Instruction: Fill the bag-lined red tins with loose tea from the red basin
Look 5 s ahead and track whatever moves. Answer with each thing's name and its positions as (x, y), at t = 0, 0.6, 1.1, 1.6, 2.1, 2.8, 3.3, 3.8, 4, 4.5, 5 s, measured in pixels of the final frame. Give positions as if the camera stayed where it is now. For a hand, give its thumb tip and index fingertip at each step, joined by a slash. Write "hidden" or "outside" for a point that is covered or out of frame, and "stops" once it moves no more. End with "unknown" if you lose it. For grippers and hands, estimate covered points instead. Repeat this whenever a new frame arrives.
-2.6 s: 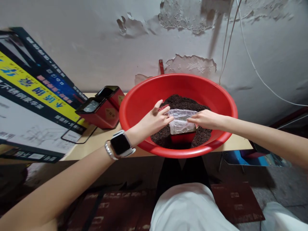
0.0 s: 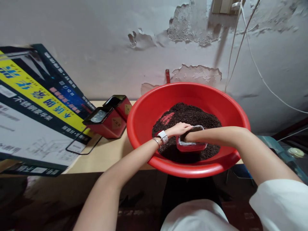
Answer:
dark loose tea leaves: (187, 118) (187, 118) (187, 116) (184, 110) (194, 119) (192, 126) (187, 117) (187, 117) (186, 119) (184, 118) (187, 101)
left hand: (193, 128)/(191, 134) (172, 108)/(171, 110) (177, 113)/(176, 112) (178, 102)/(180, 104) (186, 107)/(189, 108) (187, 114)/(189, 116) unknown

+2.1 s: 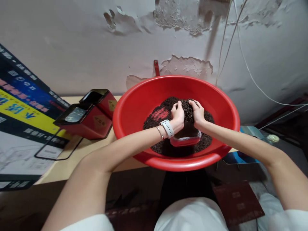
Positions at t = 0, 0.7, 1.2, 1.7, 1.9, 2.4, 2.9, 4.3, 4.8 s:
dark loose tea leaves: (187, 114) (185, 120) (180, 112) (180, 112) (178, 114) (177, 113) (179, 95) (181, 112) (176, 113)
left hand: (179, 101)/(182, 103) (180, 109)/(183, 111) unknown
right hand: (190, 101)/(190, 100) (189, 110)/(188, 111) (193, 98)/(194, 101) (195, 110)/(201, 109) (188, 110)/(195, 109) (176, 107)/(178, 105) (179, 89)/(180, 88) (186, 103)/(187, 102) (190, 100)/(190, 101)

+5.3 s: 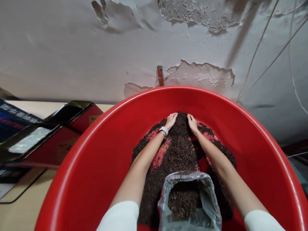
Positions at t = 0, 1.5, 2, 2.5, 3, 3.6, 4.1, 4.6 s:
dark loose tea leaves: (182, 130) (208, 196) (216, 215) outside outside outside outside (207, 159)
left hand: (177, 114)/(179, 114) (187, 150)/(192, 157) (192, 150)/(193, 161) (206, 169)/(204, 173) (176, 141)/(189, 146) (187, 141)/(186, 138) (189, 146)/(189, 139) (177, 141)/(176, 131)
right hand: (187, 116)/(186, 115) (199, 162)/(201, 153) (209, 164)/(207, 165) (222, 149)/(217, 155) (214, 159)/(207, 165) (205, 150)/(209, 150) (203, 176)/(208, 175) (212, 153)/(215, 139)

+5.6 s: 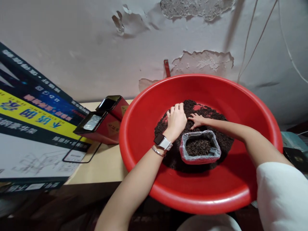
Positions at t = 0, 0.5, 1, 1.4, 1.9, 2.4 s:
dark loose tea leaves: (192, 123) (200, 111) (199, 115) (199, 117) (203, 122) (194, 109)
left hand: (182, 111)/(182, 105) (177, 112)/(180, 109) (200, 115)/(203, 122) (206, 134)/(204, 137) (204, 132)/(199, 137) (183, 111)/(181, 114)
right hand: (191, 131)/(187, 119) (197, 118)/(195, 111) unknown

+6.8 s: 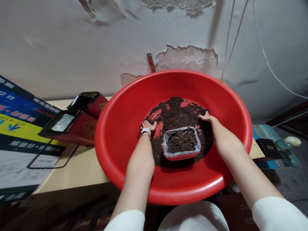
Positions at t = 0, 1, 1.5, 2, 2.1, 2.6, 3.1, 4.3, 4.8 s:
dark loose tea leaves: (177, 117) (175, 112) (175, 116) (177, 101) (178, 101) (181, 118) (181, 117) (183, 117) (184, 127)
left hand: (159, 119)/(154, 121) (171, 99)/(174, 97) (171, 108)/(174, 107) (171, 93)/(175, 95) (172, 92)/(176, 94) (176, 109)/(180, 108) (177, 109)/(180, 107) (177, 109)/(182, 107) (182, 110)/(189, 109)
right hand: (199, 114)/(205, 110) (177, 98)/(175, 97) (178, 106)/(175, 106) (179, 92)/(176, 93) (179, 93)/(176, 93) (185, 108)/(182, 107) (187, 107)/(184, 104) (188, 106)/(186, 104) (186, 109)/(186, 110)

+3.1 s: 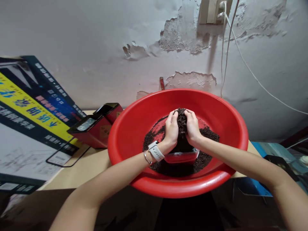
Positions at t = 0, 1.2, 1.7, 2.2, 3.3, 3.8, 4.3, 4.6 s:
clear plastic liner bag: (181, 151) (181, 151) (181, 151) (181, 151) (181, 151) (181, 151) (182, 143) (182, 142)
dark loose tea leaves: (181, 122) (183, 121) (183, 129) (181, 143) (177, 146) (177, 144) (178, 148) (178, 148)
left hand: (177, 113)/(181, 112) (178, 113)/(182, 112) (181, 113)/(187, 113) (181, 114)/(185, 116) (177, 108)/(181, 107) (174, 117)/(174, 119) (179, 135)/(178, 138) (174, 134)/(169, 133)
right hand: (186, 112)/(184, 111) (187, 112)/(186, 111) (185, 114)/(185, 115) (182, 115)/(180, 115) (165, 135)/(164, 132) (176, 133)/(178, 125) (187, 130)/(191, 134) (192, 129)/(191, 126)

